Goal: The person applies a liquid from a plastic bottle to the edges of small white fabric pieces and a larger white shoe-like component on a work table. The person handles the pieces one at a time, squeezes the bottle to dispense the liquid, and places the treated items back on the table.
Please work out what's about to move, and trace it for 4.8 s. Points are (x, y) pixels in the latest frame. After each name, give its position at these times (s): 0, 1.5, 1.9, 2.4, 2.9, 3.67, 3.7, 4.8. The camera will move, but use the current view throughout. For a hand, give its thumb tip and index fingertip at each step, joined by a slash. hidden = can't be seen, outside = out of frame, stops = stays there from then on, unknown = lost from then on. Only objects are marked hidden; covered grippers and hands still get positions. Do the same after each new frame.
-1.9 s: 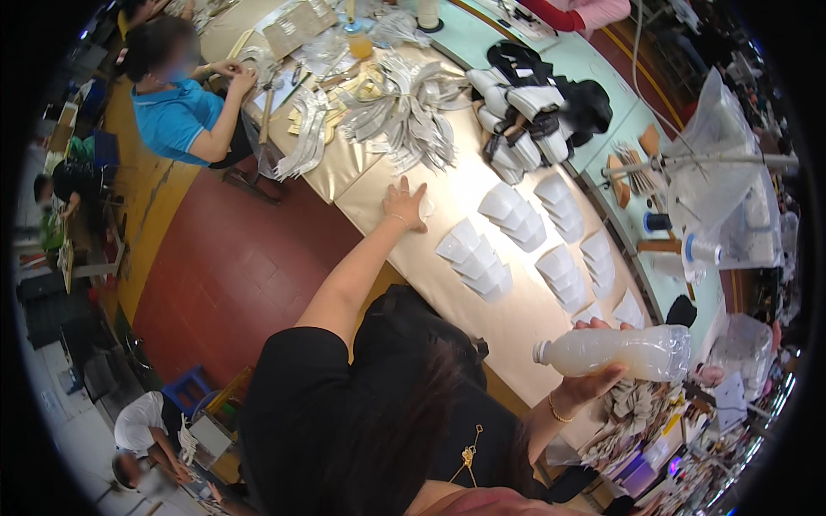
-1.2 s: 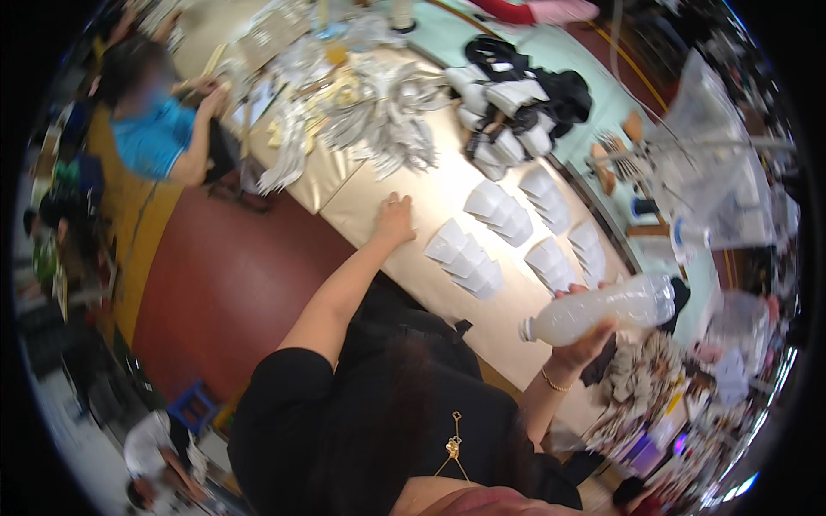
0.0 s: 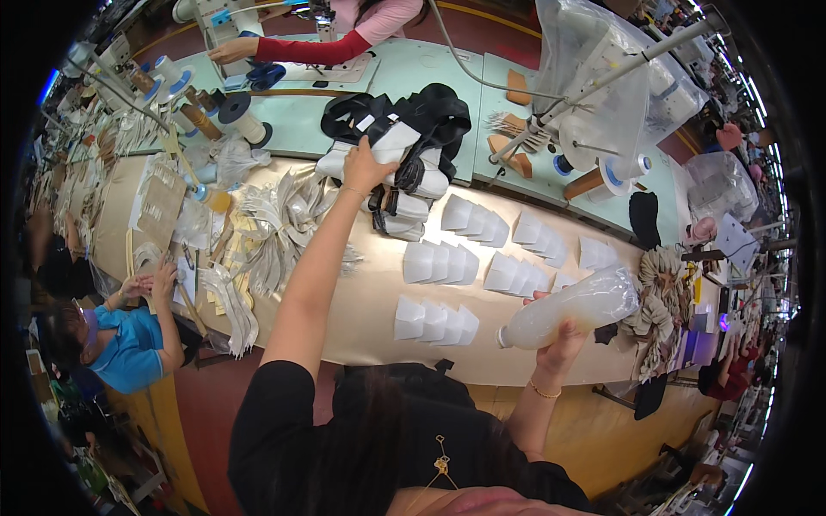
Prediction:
translucent plastic glue bottle: (572, 308) (423, 207) (416, 189) (422, 184) (451, 190) (512, 267) (508, 267) (443, 308)
white shoe upper with black trim: (392, 142) (396, 153) (390, 142) (339, 90) (288, 180) (407, 214) (403, 215) (340, 283)
left hand: (397, 162)/(361, 135) (382, 171)/(366, 164) (373, 135)/(363, 137) (322, 71)/(321, 68) (324, 112)/(323, 137) (297, 287)/(351, 295) (297, 290)/(349, 288) (247, 236)/(314, 203)
right hand: (571, 322)/(567, 286) (421, 204)/(417, 197) (418, 180)/(409, 181) (430, 176)/(421, 175) (469, 213)/(419, 165) (547, 258)/(458, 236) (543, 260)/(453, 239) (463, 354)/(412, 284)

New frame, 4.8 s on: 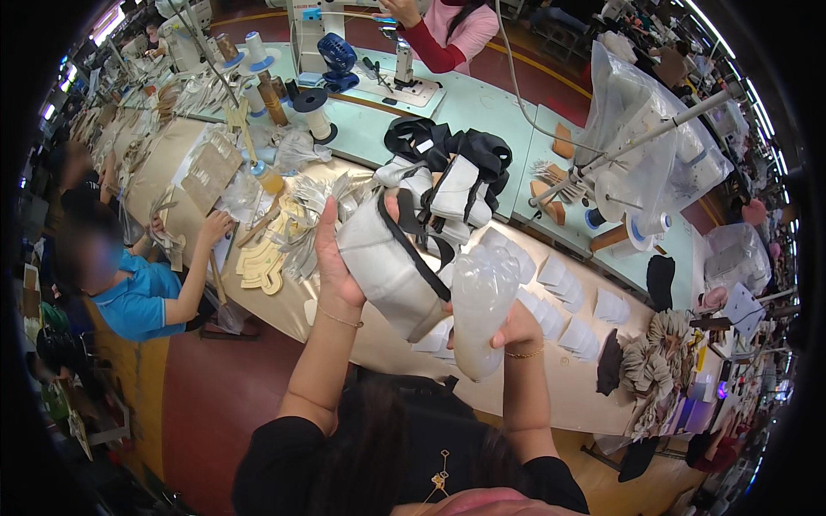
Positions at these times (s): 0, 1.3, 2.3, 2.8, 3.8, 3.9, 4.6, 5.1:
translucent plastic glue bottle: (483, 304) (606, 287) (607, 298) (593, 273) (582, 294) (592, 274) (572, 299) (610, 294)
white shoe upper with black trim: (394, 267) (456, 290) (461, 278) (471, 266) (457, 232) (457, 233) (467, 244) (452, 247)
left hand: (324, 202)/(391, 191) (440, 268)/(463, 264) (421, 243)/(459, 232) (411, 238)/(480, 245) (364, 213)/(474, 210) (362, 213)/(468, 208) (383, 219)/(488, 229) (383, 216)/(451, 210)
right hand: (496, 345)/(456, 283) (606, 305)/(638, 239) (588, 301)/(618, 239) (569, 280)/(595, 217) (554, 307)/(579, 223) (556, 299)/(591, 224) (574, 262)/(594, 212) (602, 305)/(629, 233)

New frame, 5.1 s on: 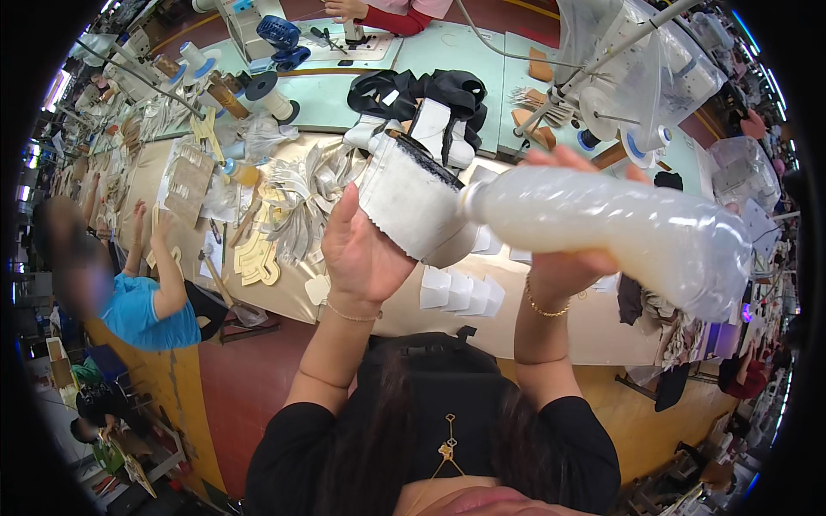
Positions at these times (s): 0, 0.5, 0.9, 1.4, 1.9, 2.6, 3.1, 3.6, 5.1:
translucent plastic glue bottle: (607, 228) (608, 191) (608, 202) (577, 221) (606, 175) (599, 217) (592, 220) (610, 210) (562, 235)
white shoe upper with black trim: (416, 200) (417, 209) (410, 193) (410, 178) (428, 203) (407, 210) (411, 214) (425, 210) (396, 179)
left hand: (330, 186)/(408, 159) (325, 189)/(410, 161) (312, 174)/(398, 152) (337, 195)/(408, 164) (328, 209)/(411, 169) (313, 200)/(398, 165) (318, 196)/(400, 167) (345, 174)/(412, 160) (298, 193)/(403, 145)
right hand: (596, 246)/(620, 150) (530, 193)/(584, 122) (591, 222)/(617, 134) (541, 255)/(594, 151) (575, 182)/(623, 121) (595, 245)/(626, 150) (598, 231)/(622, 135) (605, 227)/(631, 146) (522, 238)/(550, 152)

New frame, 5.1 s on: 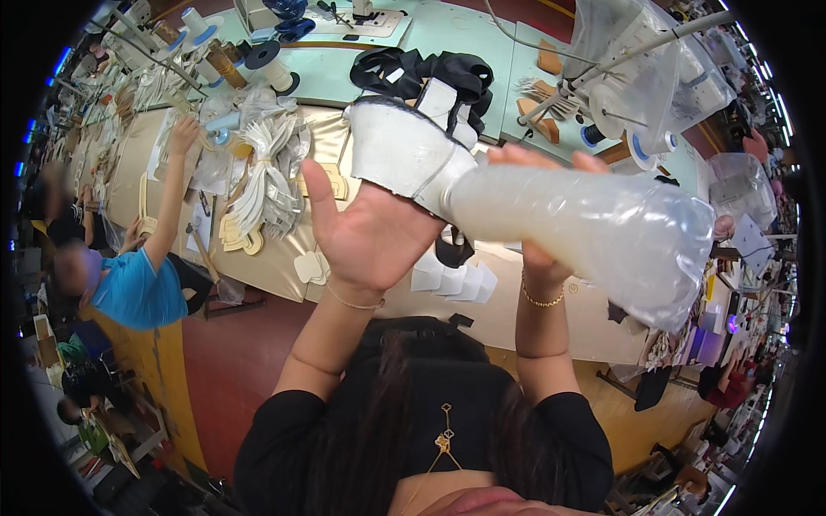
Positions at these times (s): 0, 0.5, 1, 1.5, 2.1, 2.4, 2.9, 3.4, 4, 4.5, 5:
translucent plastic glue bottle: (581, 228) (632, 214) (621, 233) (633, 213) (643, 179) (637, 180) (636, 219) (625, 176) (601, 201) (623, 186) (579, 220)
white shoe upper with black trim: (408, 155) (431, 179) (428, 170) (434, 185) (439, 192) (431, 188) (435, 193) (431, 196) (419, 182) (434, 190) (430, 158)
left hand: (300, 162)/(416, 119) (323, 163)/(418, 138) (334, 179)/(427, 148) (349, 177)/(431, 154) (344, 179)/(434, 159) (331, 168)/(428, 152) (322, 161)/(424, 144) (340, 177)/(421, 157) (331, 176)/(402, 141) (325, 168)/(425, 150) (321, 174)/(462, 155)
right hand: (542, 227)/(573, 143) (605, 228)/(641, 154) (599, 220)/(641, 149) (599, 224)/(647, 153) (617, 188)/(640, 118) (623, 194)/(636, 121) (636, 219)/(661, 167) (605, 182)/(626, 124) (587, 207)/(617, 117) (612, 191)/(629, 125) (553, 225)/(597, 121)

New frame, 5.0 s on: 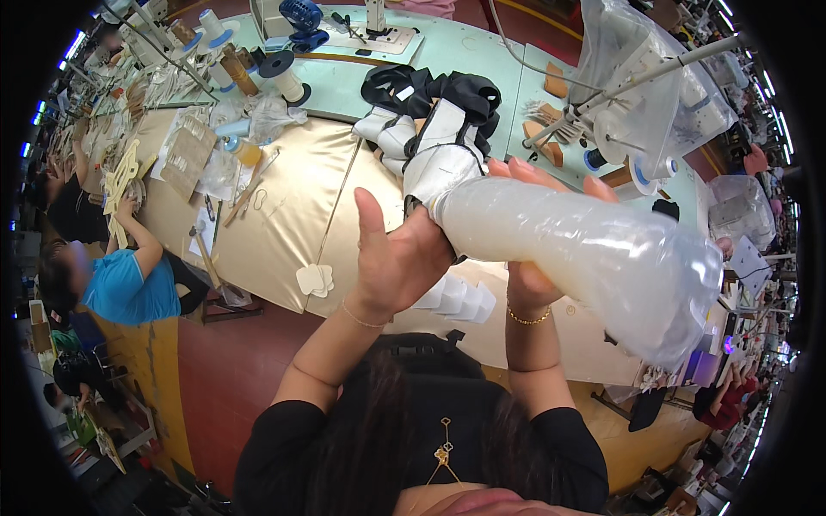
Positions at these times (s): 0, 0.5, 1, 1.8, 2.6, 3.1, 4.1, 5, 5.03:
translucent plastic glue bottle: (581, 250) (579, 274) (585, 286) (641, 207) (649, 179) (621, 212) (587, 202) (651, 221) (649, 226)
white shoe upper with black trim: (441, 183) (443, 184) (446, 189) (458, 212) (444, 217) (423, 192) (435, 186) (451, 194) (453, 192)
left hand: (336, 193)/(470, 180) (320, 193)/(465, 174) (314, 194)/(451, 162) (316, 193)/(447, 171) (295, 195)/(432, 165) (340, 174)/(414, 153) (323, 173)/(440, 146) (363, 177)/(439, 166) (367, 181)/(442, 170)
right hand: (556, 256)/(602, 155) (575, 259)/(596, 159) (565, 283)/(602, 195) (622, 211)/(643, 154) (613, 174)/(657, 139) (602, 231)/(628, 141) (544, 218)/(557, 144) (660, 233)/(661, 172) (657, 236)/(659, 174)

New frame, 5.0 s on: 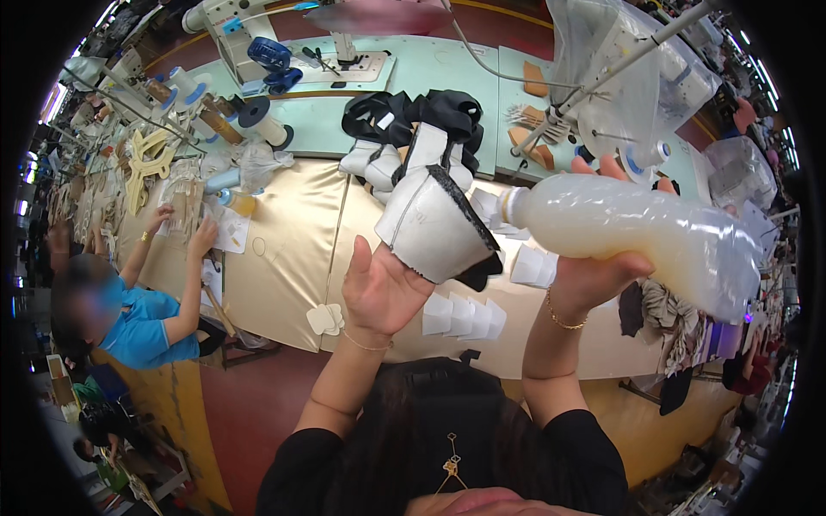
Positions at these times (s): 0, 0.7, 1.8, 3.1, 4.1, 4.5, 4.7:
translucent plastic glue bottle: (639, 233) (608, 227) (612, 208) (566, 267) (604, 240) (628, 217) (621, 198)
white shoe upper with black trim: (435, 226) (424, 224) (423, 223) (405, 206) (418, 210) (433, 224) (431, 226)
left hand: (348, 230)/(423, 203) (339, 257)/(409, 206) (323, 248)/(411, 200) (317, 244)/(444, 194) (299, 250)/(418, 188) (308, 251)/(422, 198) (307, 255)/(423, 202)
right hand: (646, 248)/(646, 172) (575, 237)/(606, 149) (564, 213)/(607, 154) (514, 279)/(549, 163) (589, 233)/(611, 170) (609, 231)/(628, 163) (566, 207)/(608, 154)

